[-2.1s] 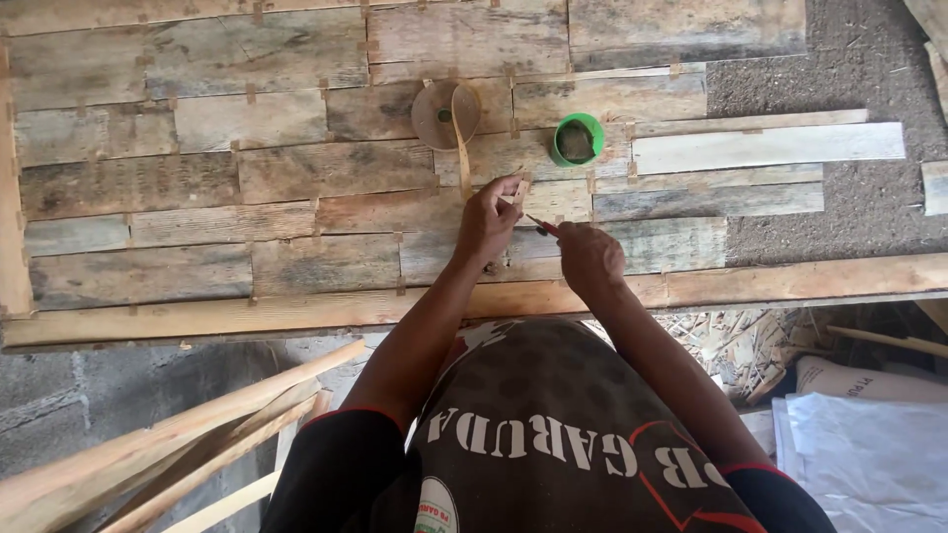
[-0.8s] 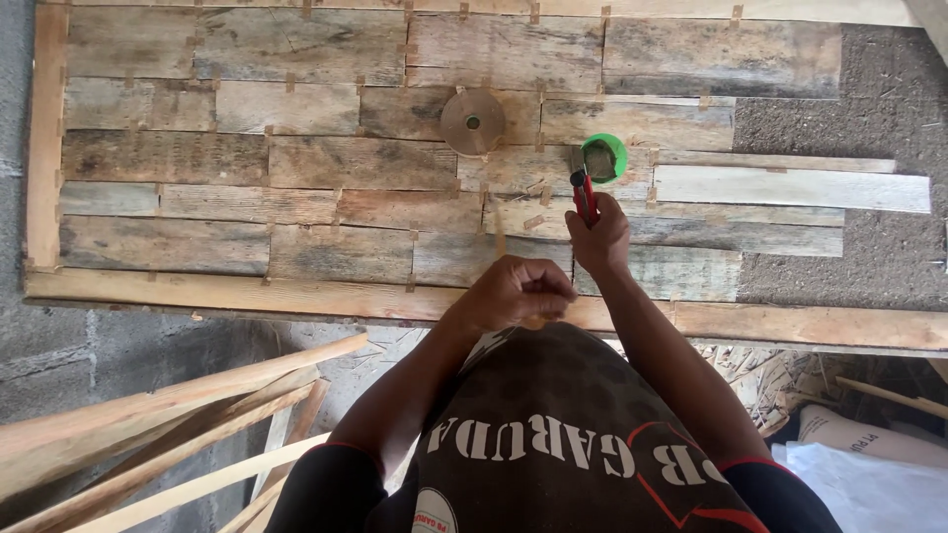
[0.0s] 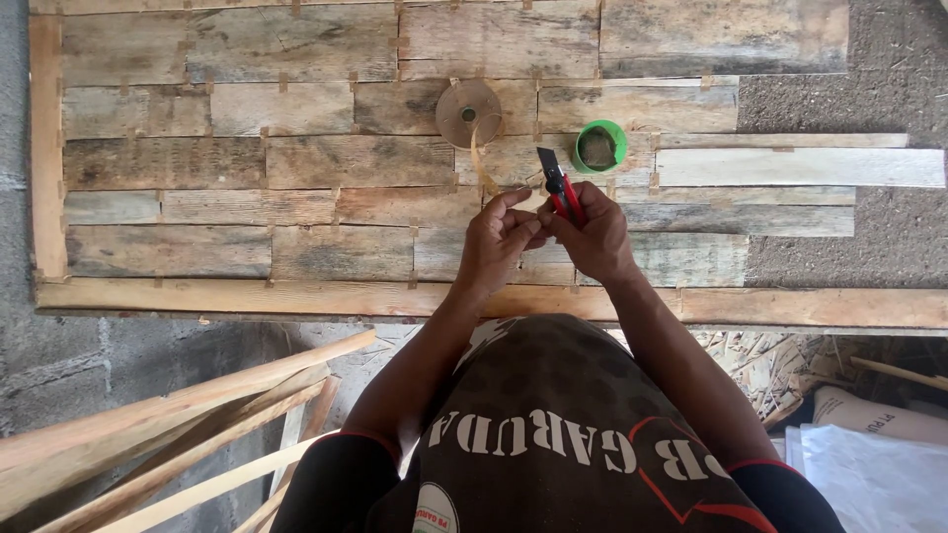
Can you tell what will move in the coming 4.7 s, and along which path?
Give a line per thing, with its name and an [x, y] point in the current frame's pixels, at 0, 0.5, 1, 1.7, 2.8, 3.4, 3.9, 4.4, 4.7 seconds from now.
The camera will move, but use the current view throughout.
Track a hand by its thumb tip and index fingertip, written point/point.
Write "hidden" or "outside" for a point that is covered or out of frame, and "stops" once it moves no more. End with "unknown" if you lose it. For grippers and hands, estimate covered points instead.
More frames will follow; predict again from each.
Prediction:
red utility knife: [560, 188] [569, 179] [562, 222] [557, 221] [579, 198] [555, 168] [539, 181] [555, 170] [557, 167]
left hand: [534, 221]/[531, 195] [540, 238]/[538, 230] [522, 217]/[524, 192] [527, 220]/[531, 192] [542, 222]/[533, 182] [527, 226]/[519, 218] [524, 223]/[518, 221] [523, 220]/[525, 217] [526, 228]/[531, 221]
right hand: [547, 217]/[553, 203] [552, 208]/[563, 202] [573, 232]/[573, 214] [571, 230]/[569, 214] [577, 219]/[587, 214] [548, 194]/[561, 182] [527, 213]/[535, 202] [540, 200]/[551, 193] [543, 197]/[554, 189]

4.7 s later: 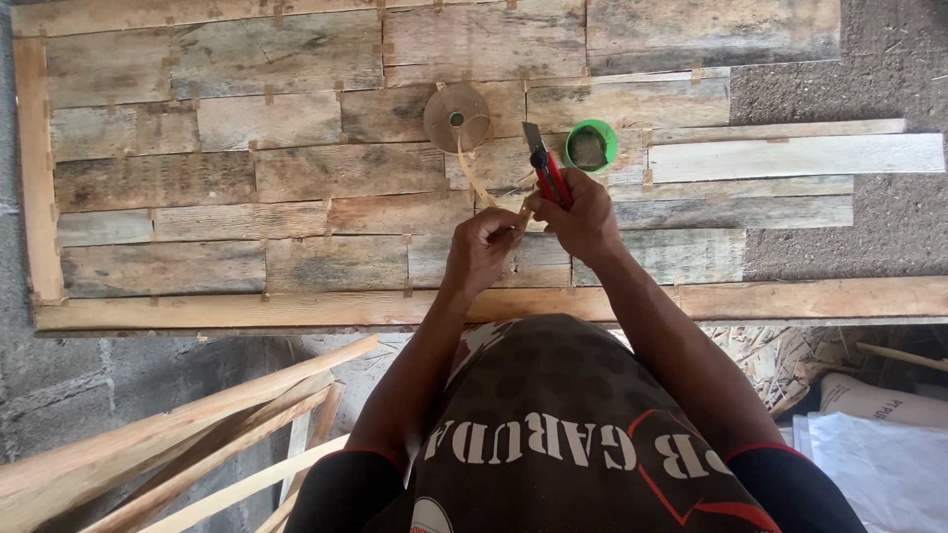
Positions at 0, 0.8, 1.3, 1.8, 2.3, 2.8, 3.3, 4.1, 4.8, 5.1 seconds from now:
red utility knife: [547, 169] [542, 220] [543, 226] [538, 222] [568, 177] [550, 177] [545, 200] [550, 189] [543, 224] [535, 229]
brown paper tape strip: [480, 190] [470, 177] [468, 181] [470, 181] [462, 187] [479, 196] [490, 203] [494, 208] [475, 182] [476, 184]
left hand: [519, 231]/[523, 223] [505, 222]/[508, 197] [507, 228]/[509, 204] [512, 219]/[519, 198] [522, 231]/[525, 205] [520, 239]/[519, 233] [515, 243]/[511, 237] [523, 248]/[522, 243] [490, 222]/[490, 201] [499, 225]/[498, 201]
right hand: [534, 199]/[544, 191] [554, 232]/[555, 218] [558, 238]/[555, 222] [562, 234]/[554, 221] [564, 204]/[568, 189] [541, 200]/[552, 195] [531, 227]/[535, 220] [530, 220]/[539, 212] [550, 237]/[552, 221] [545, 240]/[548, 228]

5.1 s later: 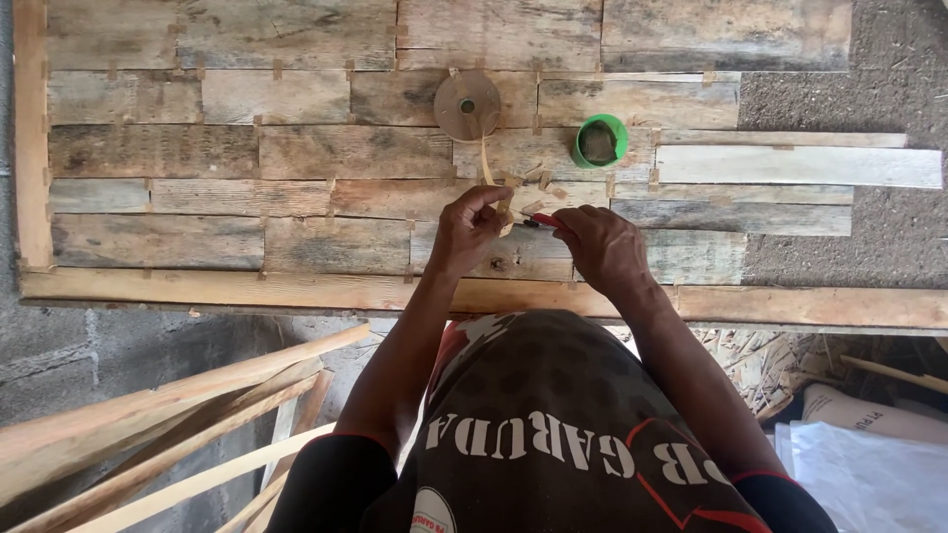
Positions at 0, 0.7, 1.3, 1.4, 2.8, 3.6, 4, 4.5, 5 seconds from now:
red utility knife: [545, 221] [539, 219] [563, 206] [564, 188] [540, 186] [544, 191] [531, 222] stops
left hand: [507, 215]/[508, 190] [510, 216]/[513, 189] [510, 220]/[513, 190] [514, 224]/[518, 195] [519, 226]/[509, 224] [505, 226]/[508, 209] [500, 218]/[502, 196] stops
right hand: [555, 233]/[558, 221] [550, 228]/[554, 221] [569, 223]/[577, 221] [563, 213]/[571, 209] [522, 215]/[525, 207] [544, 209]/[546, 197] [540, 232]/[541, 217] [539, 231]/[542, 219] [542, 228]/[545, 224]

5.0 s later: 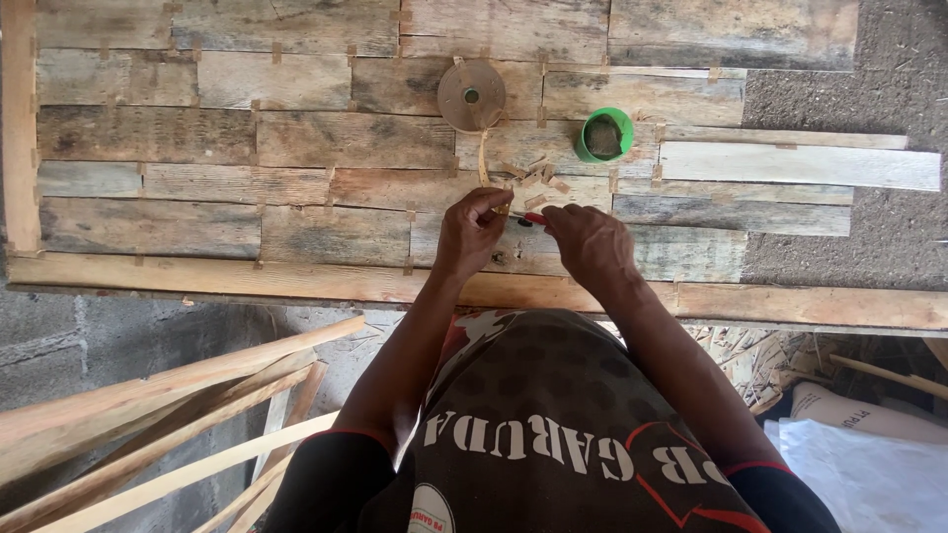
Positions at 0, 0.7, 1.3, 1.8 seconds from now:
red utility knife: [533, 219] [534, 222] [549, 230] hidden
brown paper tape strip: [483, 167] [484, 174] [493, 171] [511, 176]
left hand: [504, 217]/[510, 193] [506, 222]/[510, 194] [504, 206]/[501, 203] [523, 212]/[516, 200]
right hand: [547, 226]/[550, 222] [547, 234]/[550, 227] [551, 239]/[558, 227] [535, 220]/[532, 198]

